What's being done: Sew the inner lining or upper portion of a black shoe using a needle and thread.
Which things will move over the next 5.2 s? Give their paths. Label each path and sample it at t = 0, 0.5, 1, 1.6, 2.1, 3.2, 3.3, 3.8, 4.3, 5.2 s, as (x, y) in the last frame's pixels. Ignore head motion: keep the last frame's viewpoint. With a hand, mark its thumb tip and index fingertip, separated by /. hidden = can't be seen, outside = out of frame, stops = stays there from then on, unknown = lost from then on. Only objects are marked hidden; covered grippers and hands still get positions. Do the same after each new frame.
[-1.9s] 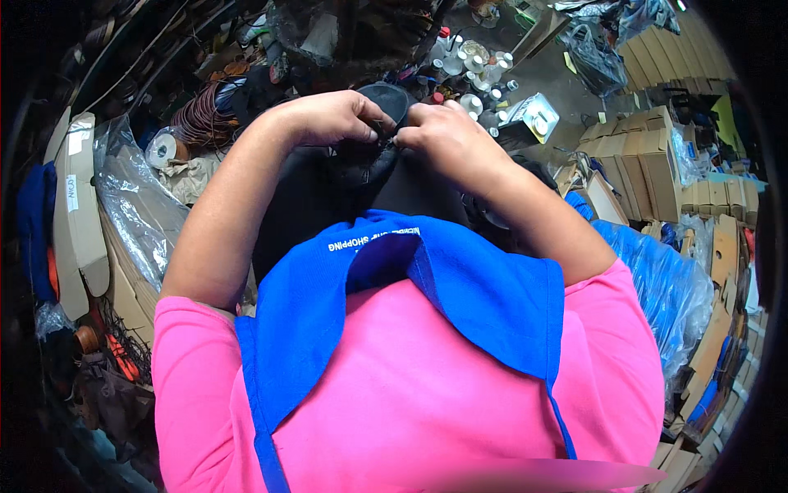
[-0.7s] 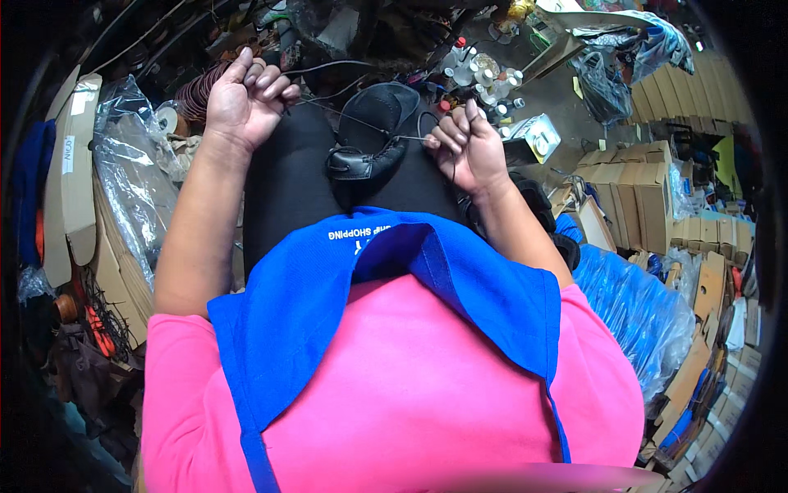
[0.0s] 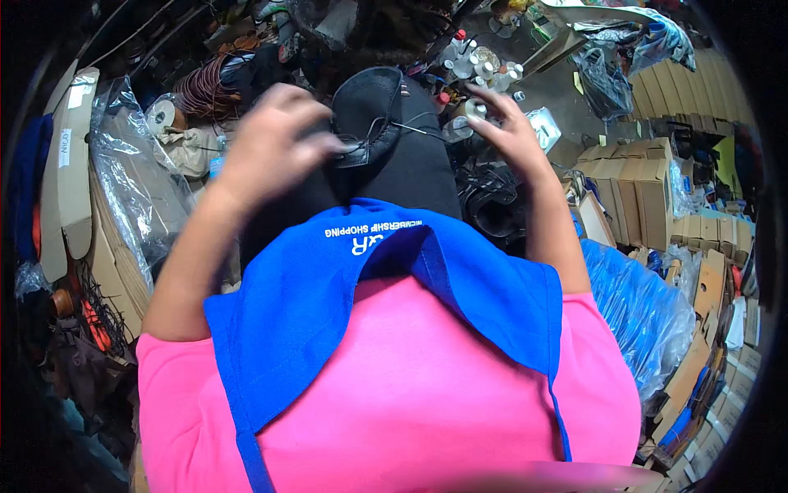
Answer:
black sewing thread: (400, 122) (400, 122) (407, 118) (393, 125) (389, 123) (393, 130) (390, 131) (349, 117) (358, 121) (374, 127)
metal sewing needle: (411, 128) hidden hidden (408, 119) (396, 121) (397, 124) (393, 124) (373, 117) (373, 113) (379, 122)
metal sewing needle: hidden hidden hidden hidden hidden hidden hidden hidden (350, 136) (369, 119)
left hand: (317, 141)/(312, 111) (358, 160)/(357, 132) (397, 110)/(392, 86) (360, 87)/(363, 70) (367, 116)/(385, 111) (375, 120)/(399, 99) (373, 121)/(396, 99) (311, 118)/(307, 110) (330, 138)/(338, 127) (348, 125)/(361, 114)
right hand: (467, 124)/(467, 92) (391, 110)/(411, 78) (436, 144)/(453, 145) (424, 124)/(416, 117) (415, 125)/(410, 118) (420, 129)/(403, 121) (413, 131)/(400, 122) (408, 136)/(393, 120) (408, 145)/(391, 124) (409, 121)/(396, 118)

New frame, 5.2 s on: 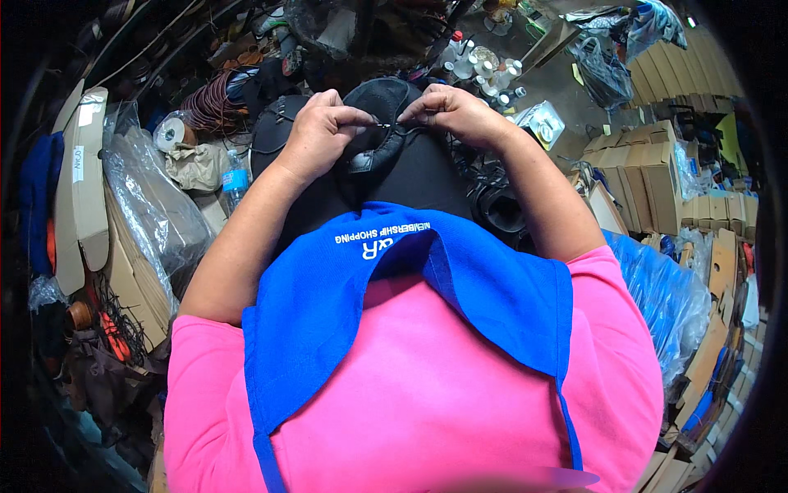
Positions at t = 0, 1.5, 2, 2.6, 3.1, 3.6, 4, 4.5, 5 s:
black leather shoe: (374, 127) (388, 123) (400, 120) (394, 121) (394, 121) (394, 121) (394, 121) (400, 125) (396, 120)
black sewing thread: (382, 131) (393, 122) (427, 101) (381, 129) (415, 97) (365, 124) (356, 123) (425, 132) (403, 127)
metal sewing needle: (387, 126) (375, 124) (366, 128) (355, 133) hidden hidden hidden (395, 94) hidden
metal sewing needle: (377, 123) (418, 118) (425, 118) (415, 126) hidden hidden hidden (417, 114) (401, 124)
left hand: (357, 130)/(369, 119) (364, 128)/(366, 120) (375, 127)/(378, 117) (313, 140)/(323, 133) (350, 99)/(361, 123) (276, 150)/(268, 145) (46, 200)/(42, 200) (387, 115)/(392, 90) (391, 122)/(391, 117)
right hand: (415, 122)/(402, 120) (419, 125)/(422, 123) (454, 92)/(458, 84) (451, 133)/(442, 126) (464, 39)/(444, 52) (539, 116)/(520, 123) (605, 171)/(607, 170) (443, 118)/(435, 109) (417, 127)/(410, 120)

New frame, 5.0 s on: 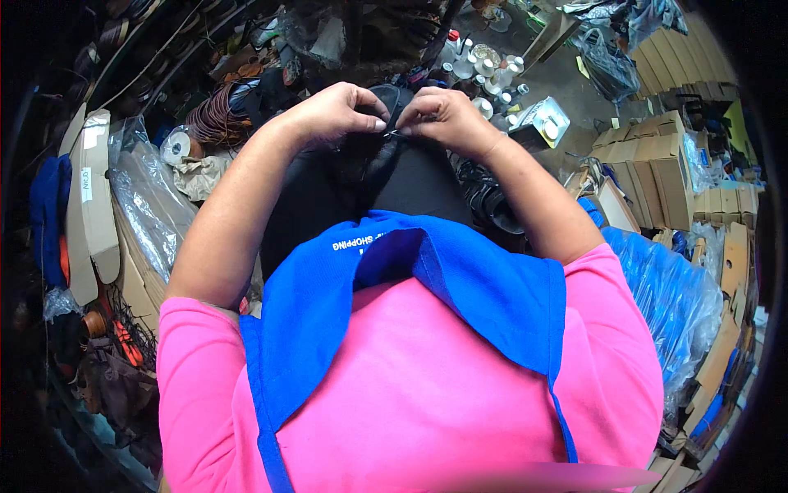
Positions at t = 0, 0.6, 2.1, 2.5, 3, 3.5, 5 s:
black sewing thread: (394, 136) hidden (376, 131) (376, 131) (395, 137) (394, 138) (373, 125)
metal sewing needle: (393, 132) hidden (410, 134) (413, 129) (418, 122) (393, 126) (380, 126)
left hand: (381, 131)/(383, 125) (369, 147)/(388, 129) (368, 177)/(362, 148) (378, 168)/(367, 149) (374, 144)/(364, 137) (378, 119)/(388, 106) (337, 129)/(353, 110)
right hand: (409, 135)/(401, 127) (415, 136)/(403, 135) (422, 116)/(414, 84) (387, 110)/(412, 98) (433, 128)/(435, 130) (410, 127)/(404, 121) (408, 144)/(397, 132)

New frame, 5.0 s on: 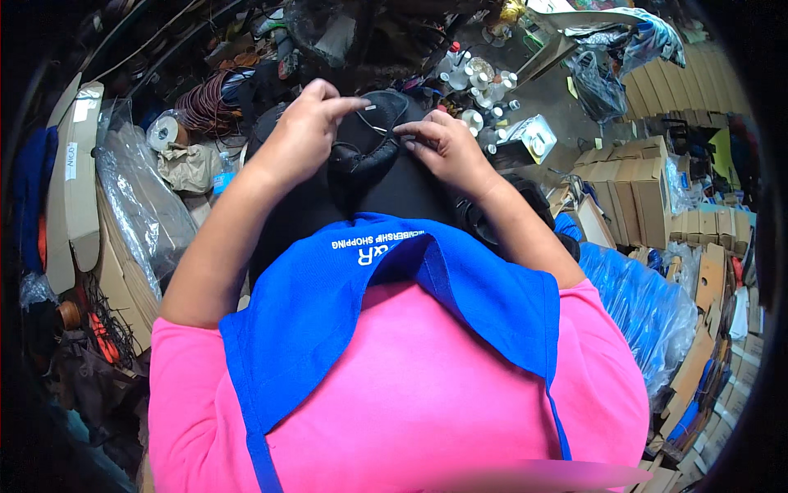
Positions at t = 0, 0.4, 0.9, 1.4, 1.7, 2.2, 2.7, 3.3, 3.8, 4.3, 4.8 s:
black sewing thread: (378, 128) (386, 137) (389, 141) (393, 143) (391, 141) (387, 137) (392, 126) (388, 130) (360, 125) (345, 127) (405, 137)
metal sewing needle: (367, 108) (377, 131) (372, 132) (377, 132) (395, 132) (403, 130) (411, 128) hidden hidden hidden (434, 135)
left hand: (340, 128)/(359, 110) (350, 140)/(361, 132) (348, 135)/(362, 125) (357, 136)/(370, 127) (362, 138)/(377, 124) (376, 142)/(376, 131) (362, 132)/(363, 124) (359, 134)/(356, 128) (314, 82)/(318, 91) (88, 165)/(85, 159) (343, 128)/(357, 94)
right hand: (408, 150)/(399, 138) (415, 146)/(398, 132) (419, 136)/(398, 128) (418, 139)/(398, 129) (416, 140)/(399, 126) (396, 136)/(395, 129) (419, 149)/(428, 147) (415, 136)/(410, 127) (442, 66)/(426, 72) (536, 163)/(535, 157) (461, 146)/(453, 136)

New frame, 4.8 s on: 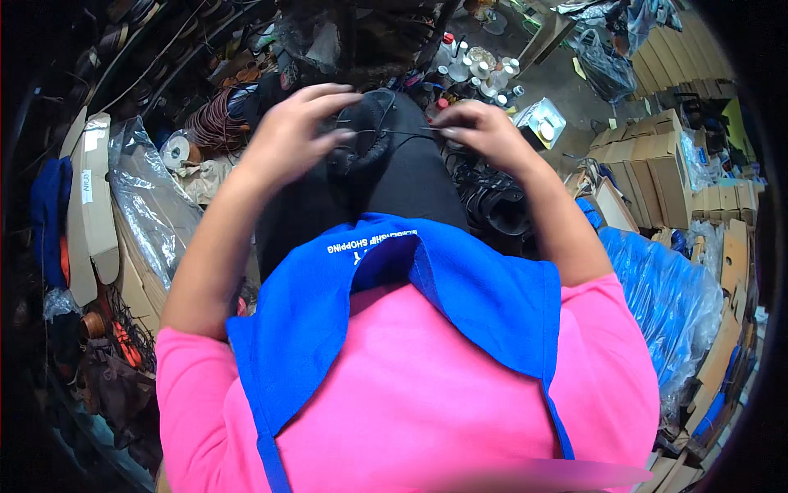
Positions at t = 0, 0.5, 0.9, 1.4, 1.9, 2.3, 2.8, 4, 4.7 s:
black sewing thread: (396, 133) (390, 132) (385, 136) (379, 133) (398, 116) (349, 122) (272, 163) (389, 141) (390, 142)
metal sewing needle: (430, 128) (390, 128) (382, 133) (390, 133) (397, 133) (402, 133) (402, 133) (395, 135) (393, 137)
left hand: (332, 131)/(342, 97) (376, 127)/(372, 123) (369, 136)/(384, 127) (360, 123)/(354, 92) (276, 78)/(304, 79) (267, 83)/(275, 104) (368, 167)/(360, 145) (377, 125)/(386, 111) (372, 140)/(389, 124)
right hand: (457, 137)/(449, 127) (406, 126)/(398, 121) (414, 141)/(396, 133) (393, 126)/(391, 128) (455, 71)/(437, 82) (475, 108)/(463, 126) (382, 116)/(393, 101) (414, 139)/(401, 130) (417, 140)/(402, 133)

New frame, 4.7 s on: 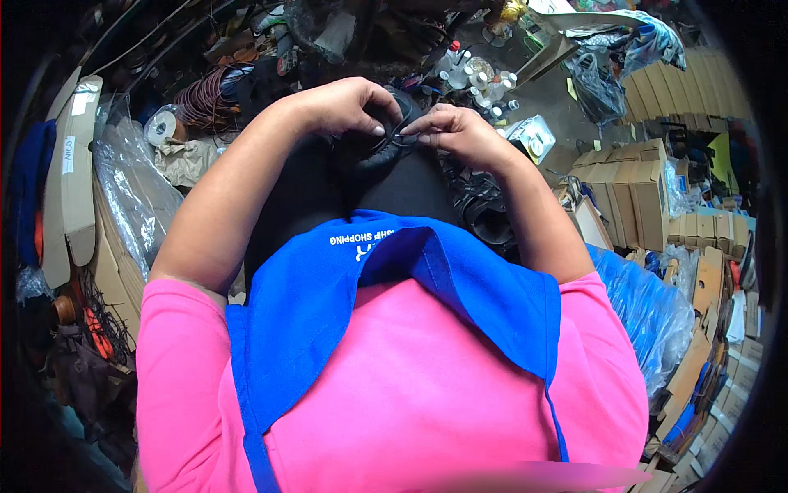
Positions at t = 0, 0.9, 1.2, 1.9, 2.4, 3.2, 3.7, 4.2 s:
black sewing thread: (396, 142) (377, 139) (380, 136) (389, 142) (394, 145) (395, 143) (425, 121) (371, 132)
metal sewing needle: (398, 137) (381, 129) (383, 131) (388, 136) (383, 134) (373, 132) (366, 132) (358, 133)
metal sewing needle: hidden (358, 153) (362, 134) (379, 135) (401, 138) (405, 131) (427, 128) (397, 129)
left hand: (377, 138)/(395, 123) (336, 159)/(351, 146) (342, 144)/(348, 133) (354, 140)/(366, 130) (360, 142)/(373, 129) (359, 135)/(360, 126) (372, 131)/(368, 128) (317, 136)/(327, 131)
right hand: (422, 143)/(407, 134) (406, 164)/(397, 138) (413, 159)/(399, 137) (422, 141)/(401, 133) (415, 152)/(399, 135) (416, 135)/(420, 132) (453, 101)/(457, 95) (437, 132)/(423, 126)

